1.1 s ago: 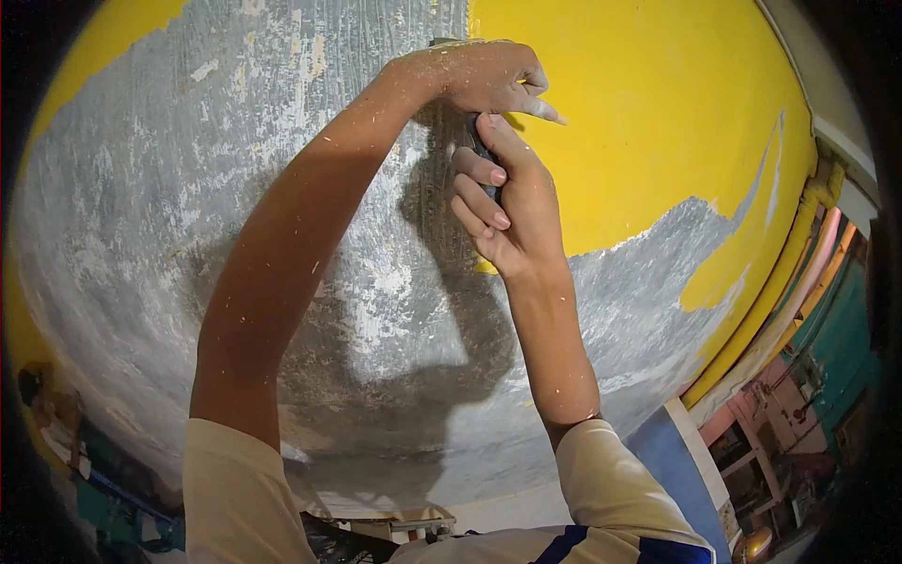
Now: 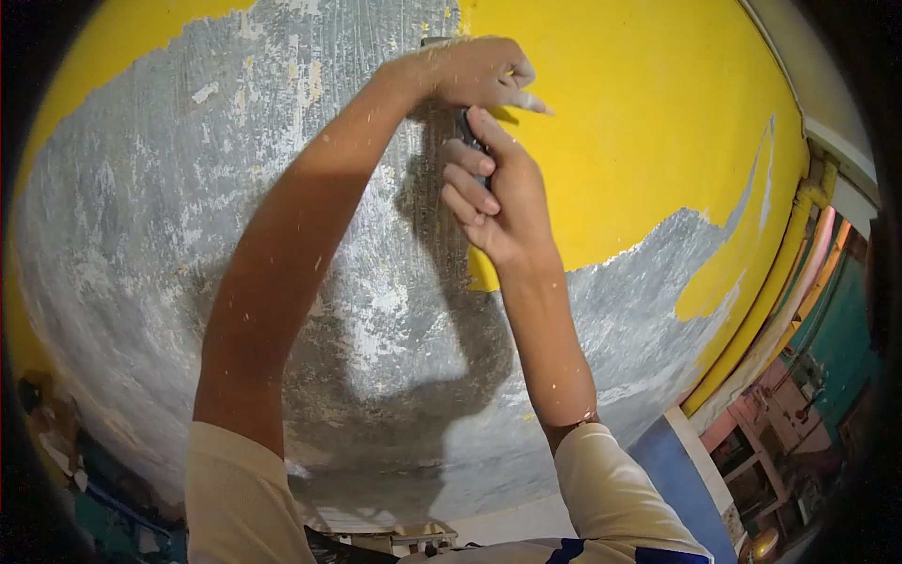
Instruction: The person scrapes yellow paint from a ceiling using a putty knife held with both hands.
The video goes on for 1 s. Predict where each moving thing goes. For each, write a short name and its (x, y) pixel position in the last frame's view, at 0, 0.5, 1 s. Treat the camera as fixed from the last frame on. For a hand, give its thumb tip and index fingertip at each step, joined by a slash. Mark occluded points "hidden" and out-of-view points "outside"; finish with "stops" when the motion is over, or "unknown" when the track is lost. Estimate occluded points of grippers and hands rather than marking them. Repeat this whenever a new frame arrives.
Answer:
putty knife with dark handle: (465, 118) (465, 71) (481, 53)
left hand: (541, 120)/(486, 88) (540, 66)/(487, 35) (552, 51)/(495, 20)
right hand: (484, 114)/(479, 129) (480, 59)/(481, 79) (498, 39)/(502, 58)

